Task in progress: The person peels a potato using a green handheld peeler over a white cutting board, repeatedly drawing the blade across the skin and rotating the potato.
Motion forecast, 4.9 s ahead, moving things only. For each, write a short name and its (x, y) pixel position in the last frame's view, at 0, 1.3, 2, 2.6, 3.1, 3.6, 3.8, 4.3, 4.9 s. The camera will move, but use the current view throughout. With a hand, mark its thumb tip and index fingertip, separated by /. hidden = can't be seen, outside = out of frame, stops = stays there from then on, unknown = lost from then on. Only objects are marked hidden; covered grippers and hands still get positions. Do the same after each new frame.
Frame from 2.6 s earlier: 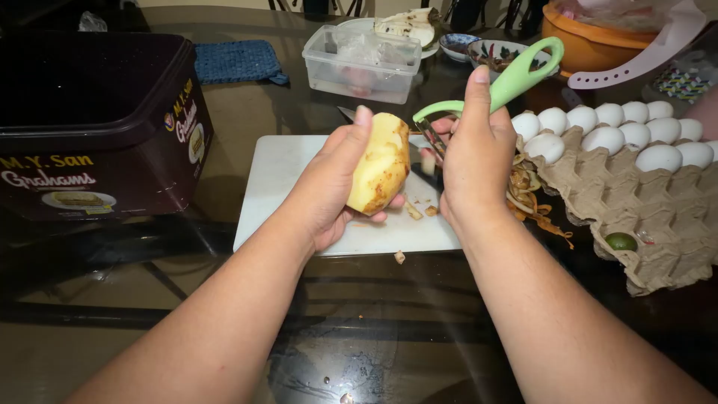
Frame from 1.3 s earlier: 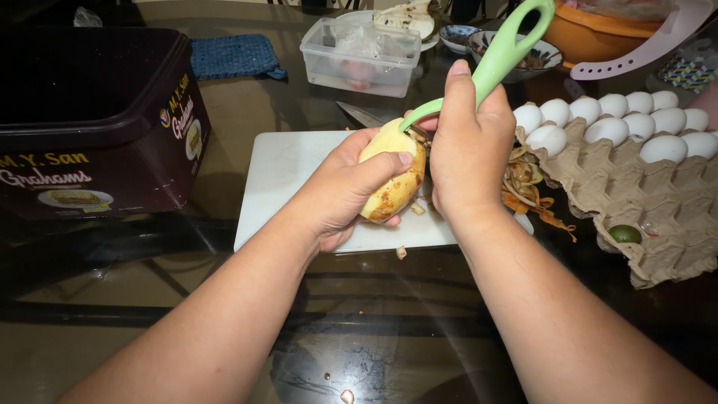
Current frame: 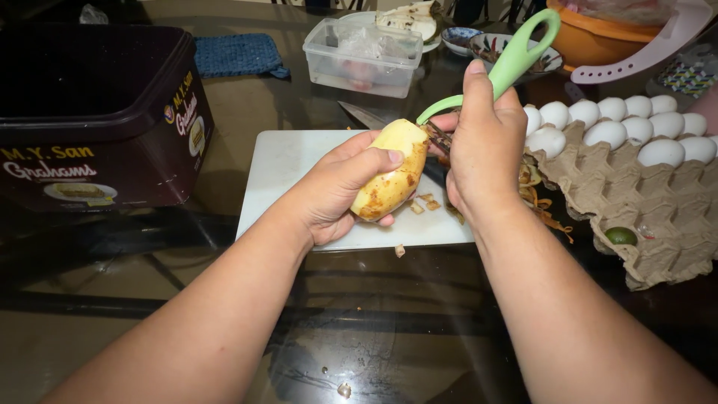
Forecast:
partly peeled potato: (392, 172) (358, 136) (364, 135) (357, 128) (386, 143) (386, 148) stops
green handheld peeler: (504, 72) (437, 104) (489, 109) (482, 104) (494, 82) (452, 99) (447, 102) (448, 100) (457, 93)
left hand: (396, 155)/(407, 140) (332, 93)/(345, 98) (339, 98)/(352, 100) (380, 125)/(361, 103) (360, 110)/(389, 126) (367, 115)/(379, 121) stops
right hand: (480, 65)/(463, 79) (398, 129)/(400, 120) (464, 133)/(473, 132) (434, 100)/(446, 116) (461, 84)/(458, 89) (420, 109)/(420, 106) (417, 108)/(416, 107) (419, 107)/(417, 104) (426, 101)/(420, 108)

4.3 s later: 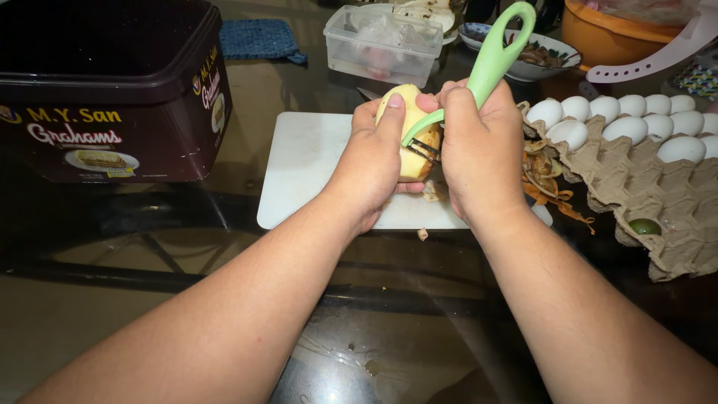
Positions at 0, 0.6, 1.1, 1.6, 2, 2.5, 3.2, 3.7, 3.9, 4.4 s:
partly peeled potato: (411, 132) (413, 131) (413, 131) (413, 141) (416, 147) (414, 149) (402, 135) (394, 119) (398, 122) (390, 129)
green handheld peeler: (481, 81) (491, 74) (496, 76) (504, 77) (514, 79) (536, 85) (586, 76) (569, 80) (577, 74) (535, 72)
left hand: (394, 97)/(400, 106) (394, 96)/(401, 103) (397, 95)/(404, 102) (398, 106)/(409, 109) (401, 108)/(418, 115) (400, 110)/(418, 119) (426, 132)/(397, 108) (422, 141)/(394, 90) (394, 92)/(393, 81) (358, 82)/(409, 114)
right hand: (451, 87)/(448, 84) (458, 82)/(450, 89) (467, 77)/(458, 86) (475, 78)/(466, 86) (483, 73)/(469, 88) (511, 72)/(500, 80) (559, 75)/(566, 71) (548, 73)/(554, 70) (554, 61)/(560, 58) (492, 57)/(503, 68)

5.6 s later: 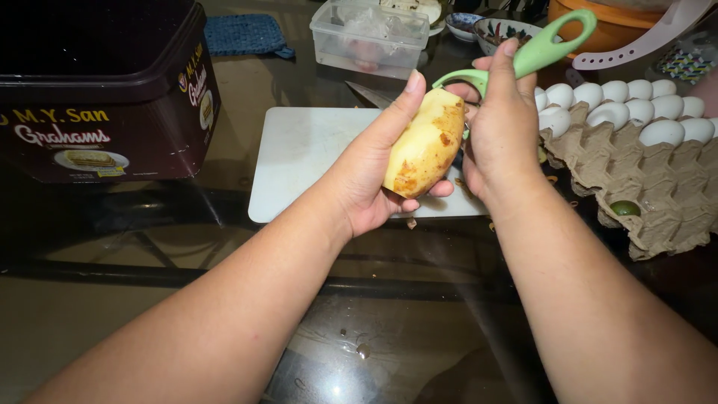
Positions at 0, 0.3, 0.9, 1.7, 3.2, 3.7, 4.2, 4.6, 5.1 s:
partly peeled potato: (425, 144) (393, 120) (387, 121) (387, 125) (380, 113) (382, 120) (383, 99) (413, 106) (415, 108)
green handheld peeler: (523, 63) (539, 64) (503, 91) (451, 105) (503, 83) (538, 76) (555, 63) (561, 68) (537, 69)
left hand: (410, 69)/(455, 124) (362, 52)/(413, 98) (331, 51)/(418, 98) (363, 59)/(411, 89) (392, 88)/(379, 84) (387, 89)/(384, 101) (358, 57)/(402, 83) (391, 69)/(431, 93) (394, 70)/(433, 96)
right hand: (515, 46)/(488, 63) (506, 61)/(510, 62) (449, 105)/(446, 104) (389, 106)/(387, 104) (460, 118)/(463, 103) (488, 76)/(484, 81) (526, 57)/(505, 90) (541, 65)/(531, 77) (508, 62)/(504, 75)

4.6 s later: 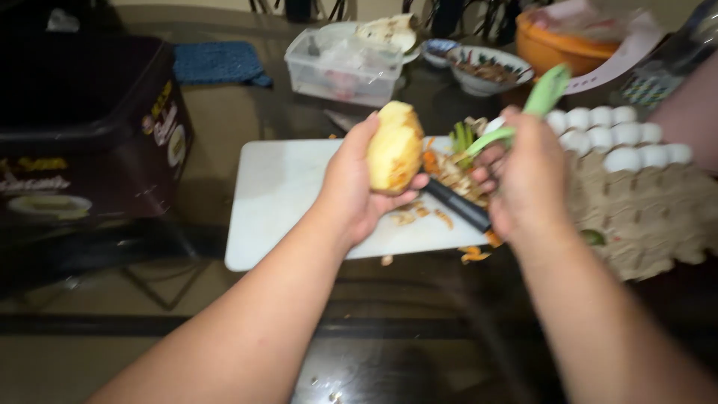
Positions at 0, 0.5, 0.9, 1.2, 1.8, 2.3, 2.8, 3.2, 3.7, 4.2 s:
partly peeled potato: (395, 147) (397, 149) (401, 157) (401, 158) (409, 157) stops
green handheld peeler: (530, 112) (507, 115) (498, 110) (473, 123) (466, 124) (478, 119) (491, 110) (481, 116) (485, 115) (500, 107)
left hand: (373, 115)/(411, 134) (375, 116)/(413, 137) (387, 120)/(423, 145) (385, 128)/(418, 141) (384, 121)/(402, 135) (386, 122)/(410, 139) (387, 122)/(410, 141) (387, 122)/(412, 142) (388, 120)/(416, 141) (393, 120)/(414, 141)
right hand: (510, 110)/(503, 119) (480, 109)/(478, 120) (485, 106)/(474, 103) (441, 123)/(444, 116) (441, 122)/(439, 123) (452, 114)/(446, 119) (466, 104)/(454, 113) (455, 110)/(450, 115) (459, 108)/(451, 116) (478, 102)/(468, 114)

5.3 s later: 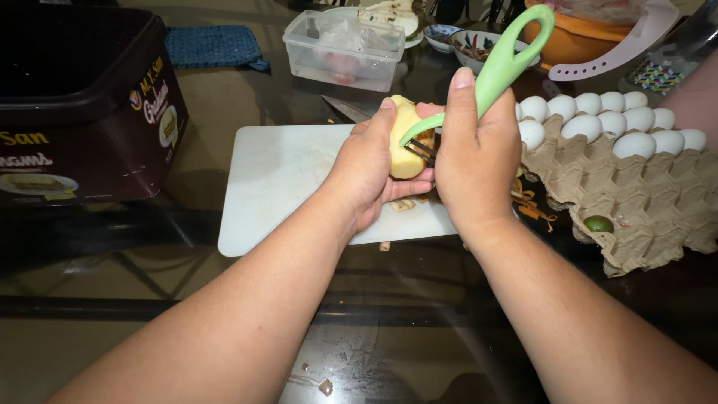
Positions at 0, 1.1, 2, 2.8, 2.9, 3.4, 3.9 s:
partly peeled potato: (407, 137) (408, 137) (405, 137) (410, 139) (410, 139) (414, 152) (419, 157)
green handheld peeler: (490, 85) (495, 80) (495, 84) (500, 76) (500, 76) (514, 71) (530, 71)
left hand: (387, 101)/(416, 123) (390, 99)/(414, 119) (390, 92)/(424, 115) (397, 91)/(422, 107) (398, 93)/(423, 107) (410, 101)/(427, 107) (420, 109)/(436, 114)
right hand: (462, 76)/(456, 90) (470, 69)/(459, 86) (470, 76)/(458, 84) (476, 64)/(458, 72) (475, 64)/(460, 72) (489, 58)/(473, 72) (511, 52)/(491, 64)

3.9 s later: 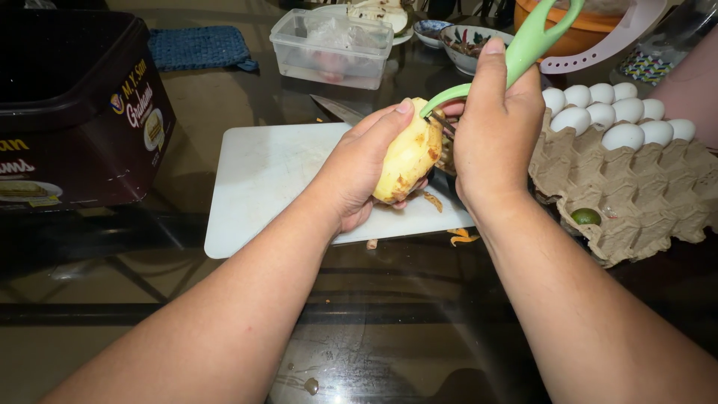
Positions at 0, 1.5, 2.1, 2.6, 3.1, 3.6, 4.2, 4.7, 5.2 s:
partly peeled potato: (408, 151) (404, 140) (410, 149) (410, 147) (369, 125) (370, 124) (389, 138) stops
green handheld peeler: (516, 62) (500, 58) (488, 64) (539, 57) (532, 65) (521, 66) (470, 85) (456, 91) (455, 87)
left hand: (407, 103)/(424, 108) (383, 90)/(409, 103) (397, 97)/(414, 104) (396, 96)/(418, 108) (355, 88)/(380, 100) (345, 76)/(385, 104) (372, 91)/(389, 101) (376, 93)/(377, 105) (375, 94)/(377, 107)
right hand: (497, 44)/(478, 56) (477, 52)/(466, 53) (462, 50)/(452, 66) (520, 38)/(508, 48) (513, 44)/(508, 54) (507, 55)/(487, 69) (438, 93)/(443, 83) (425, 95)/(429, 92) (423, 92)/(431, 91)

